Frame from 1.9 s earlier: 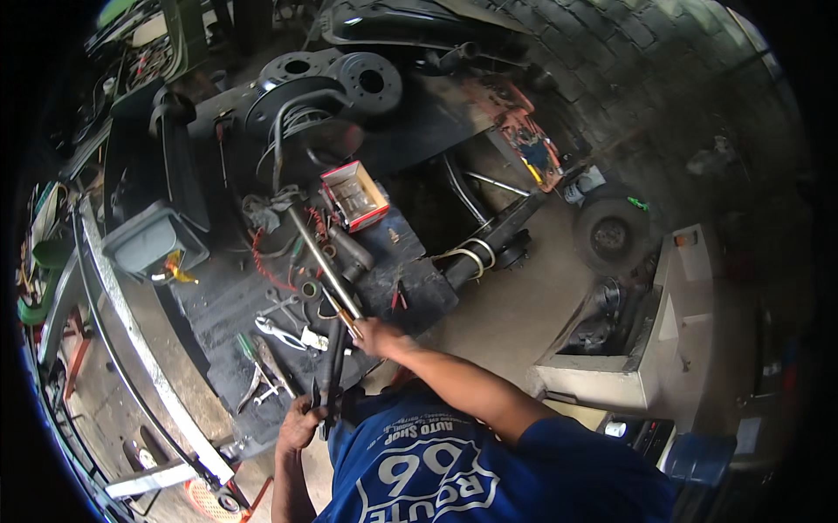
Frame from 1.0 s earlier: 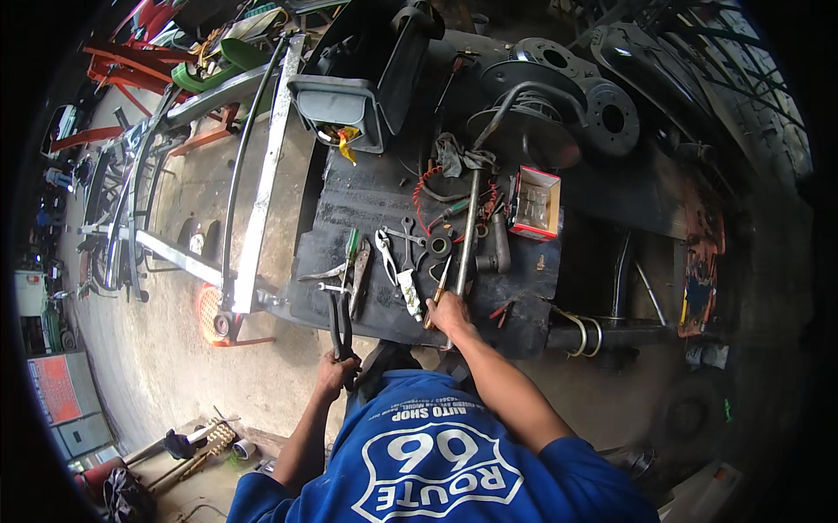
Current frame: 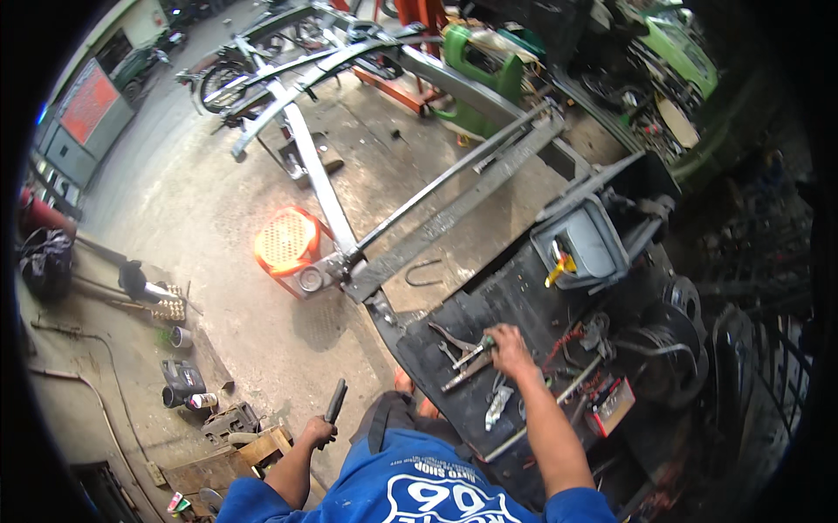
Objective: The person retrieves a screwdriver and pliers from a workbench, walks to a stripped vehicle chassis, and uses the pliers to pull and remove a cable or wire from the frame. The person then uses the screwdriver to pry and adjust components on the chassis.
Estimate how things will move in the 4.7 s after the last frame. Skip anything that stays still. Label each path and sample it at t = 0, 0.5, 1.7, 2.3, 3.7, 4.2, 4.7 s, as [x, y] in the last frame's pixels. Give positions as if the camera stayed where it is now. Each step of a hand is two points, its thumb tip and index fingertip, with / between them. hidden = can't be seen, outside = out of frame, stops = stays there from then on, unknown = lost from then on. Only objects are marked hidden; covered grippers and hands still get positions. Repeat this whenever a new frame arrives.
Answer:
large black pliers: [335, 404] [334, 481] hidden [182, 323] [138, 206] [145, 174] hidden
green-handled screwdriver: [481, 349] hidden [245, 234] hidden hidden [185, 101] [170, 97]
left hand: [335, 432]/[331, 429] [344, 499]/[341, 498] [211, 359]/[214, 366] [186, 332]/[186, 338] [139, 211]/[138, 212] [147, 174]/[146, 176] [152, 155]/[151, 156]
right hand: [500, 344]/[494, 331] [468, 349]/[467, 343] [250, 243]/[257, 244] [218, 229]/[226, 229] [193, 157]/[196, 159] [184, 104]/[188, 104] [170, 98]/[173, 98]

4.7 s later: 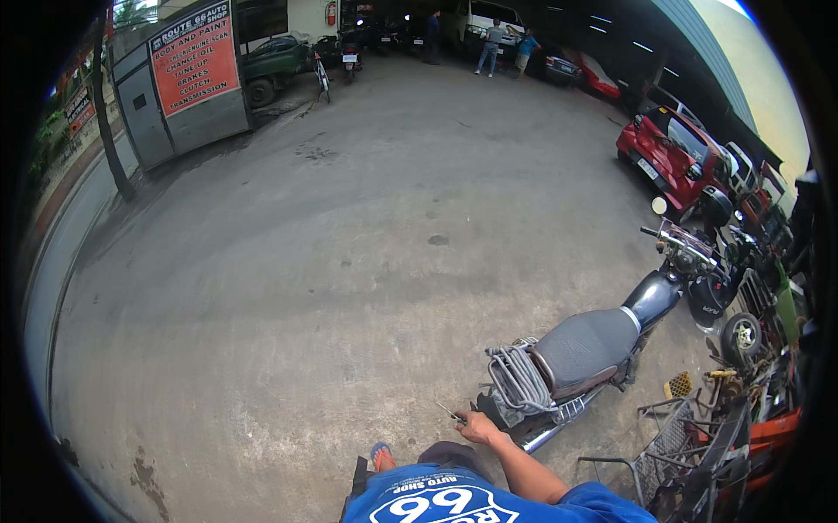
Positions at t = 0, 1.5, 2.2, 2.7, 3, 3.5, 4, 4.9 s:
large black pliers: hidden [423, 166] [498, 157] [537, 154] [563, 149] [588, 154] [607, 158] [642, 182]
green-handled screwdriver: [453, 414] hidden [570, 206] [575, 214] [588, 206] [634, 194] [650, 200] [673, 208]
left hand: [351, 517]/[348, 521] [417, 176]/[415, 176] [482, 185]/[479, 182] [532, 156]/[528, 155] [558, 149]/[554, 148] [567, 162]/[564, 161] [604, 159]/[603, 158] [639, 178]/[637, 176]
right hand: [455, 425]/[456, 415] [477, 283]/[474, 285] [566, 204]/[567, 209] [572, 211]/[570, 214] [585, 204]/[584, 205] [628, 190]/[628, 195] [626, 200]/[625, 199] [671, 205]/[670, 208]

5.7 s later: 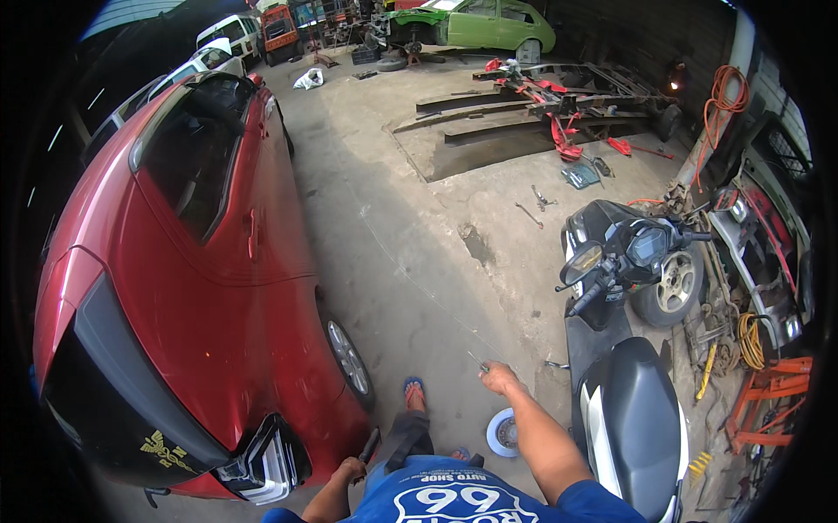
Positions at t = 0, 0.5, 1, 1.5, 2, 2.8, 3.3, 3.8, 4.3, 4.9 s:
large black pliers: [368, 447] [385, 345] [402, 250] [459, 192] [534, 141] [582, 140] [604, 140] [624, 132] [643, 111] [662, 107]
green-handled screwdriver: [482, 366] hidden hidden hidden hidden hidden hidden [674, 156] [660, 117] [661, 107]
left hand: [370, 472]/[364, 477] [359, 390]/[356, 394] [400, 259]/[397, 262] [453, 198]/[449, 198] [528, 146]/[525, 144] [575, 163]/[572, 163] [605, 144]/[602, 145] [625, 132]/[622, 133] [646, 110]/[642, 115] [663, 105]/[661, 111]
right hand: [480, 377]/[484, 369] [488, 308]/[489, 313] [526, 268]/[528, 271] [562, 217]/[562, 222] [572, 226]/[572, 225] [645, 184]/[645, 186] [656, 175]/[657, 175] [673, 157]/[674, 158] [661, 117]/[659, 118] [664, 108]/[662, 107]

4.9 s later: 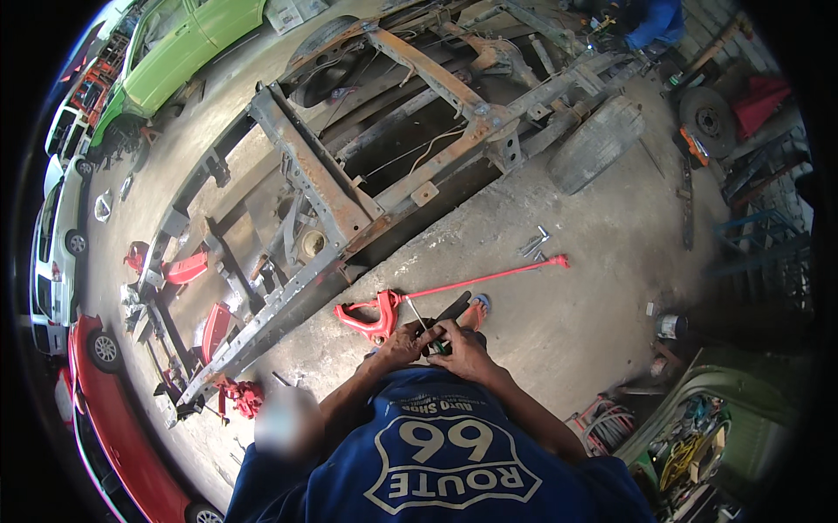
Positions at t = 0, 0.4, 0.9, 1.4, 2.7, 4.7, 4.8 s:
large black pliers: [446, 315] [470, 307] [454, 301] [471, 257] [508, 184] [497, 194] [495, 194]
green-handled screwdriver: [427, 333] [454, 338] [440, 318] [359, 272] hidden [354, 215] [350, 211]
small silver pliers: hidden hidden hidden hidden [341, 210] [323, 179] [323, 179]
left hand: [441, 327]/[436, 330] [459, 319]/[455, 321] [420, 293]/[437, 301] [355, 256]/[363, 264] [355, 231]/[346, 242] [357, 218]/[350, 222] [353, 208]/[347, 215]
right hand: [431, 356]/[440, 326] [484, 307]/[469, 279] [478, 308]/[452, 290] [501, 275]/[492, 252] [534, 192]/[525, 181] [516, 210]/[509, 198] [515, 210]/[507, 198]

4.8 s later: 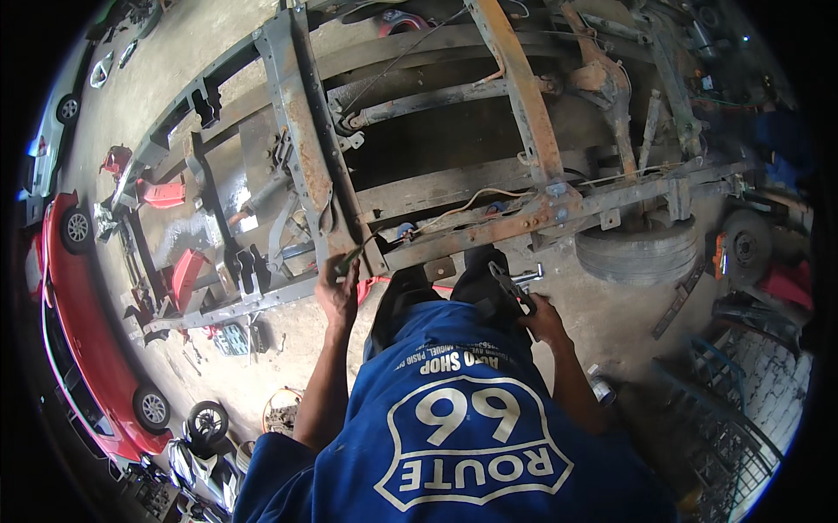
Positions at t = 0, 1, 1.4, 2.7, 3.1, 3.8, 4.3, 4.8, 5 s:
large black pliers: [512, 288] [484, 243] [385, 202] [434, 175] [473, 189] [415, 172] [483, 188] [478, 182] [427, 185]
green-handled screwdriver: [350, 260] [376, 198] [369, 203] [366, 181] [371, 191] [376, 216] [371, 188] [378, 190] [382, 195]
left hand: [355, 263]/[345, 261] [383, 210]/[381, 200] [380, 211]/[380, 201] [380, 193]/[370, 188] [385, 201]/[377, 197] [384, 224]/[383, 218] [385, 198]/[376, 196] [387, 200]/[382, 197] [387, 206]/[385, 200]
right hand: [519, 322]/[521, 296] [484, 283]/[502, 252] [409, 240]/[417, 209] [437, 226]/[458, 204] [468, 233]/[487, 216] [419, 227]/[436, 200] [469, 234]/[488, 219] [471, 228]/[490, 211] [432, 233]/[450, 212]

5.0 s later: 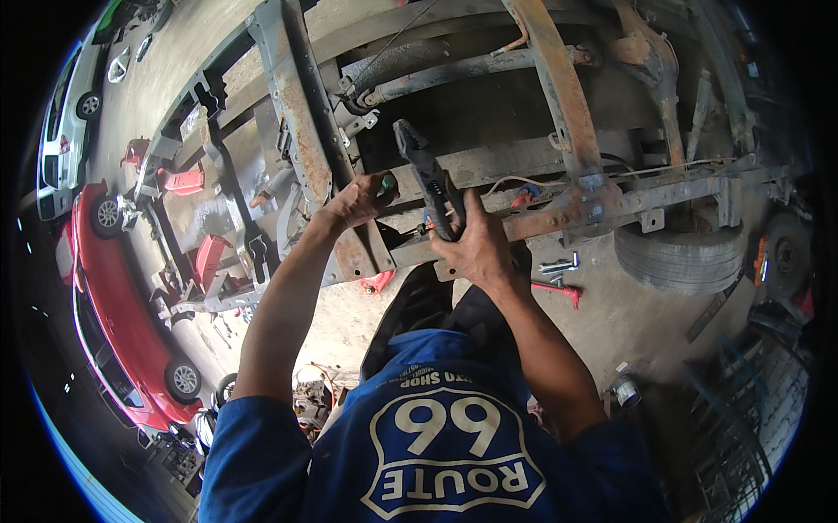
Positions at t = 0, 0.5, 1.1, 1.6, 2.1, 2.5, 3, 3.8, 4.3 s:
large black pliers: [429, 178] [391, 197] [424, 161] [479, 159] [555, 192] [520, 270] [452, 219] [442, 193] [448, 176]
green-handled screwdriver: [388, 184] [376, 192] [386, 187] [392, 183] [358, 148] [366, 248] [405, 276] [442, 225] [437, 209]
left hand: [393, 197]/[392, 190] [397, 205]/[400, 189] [393, 199]/[389, 193] [402, 195]/[397, 190] [375, 155]/[372, 154] [377, 255]/[368, 260] [416, 281]/[409, 286] [449, 230]/[435, 205] [449, 203]/[436, 217]
right hand: [436, 234]/[458, 210] [416, 247]/[430, 215] [429, 229]/[452, 204] [438, 217]/[470, 193] [531, 234]/[552, 221] [526, 305]/[534, 269] [469, 260]/[463, 245] [486, 177]/[467, 175] [445, 143]/[450, 114]

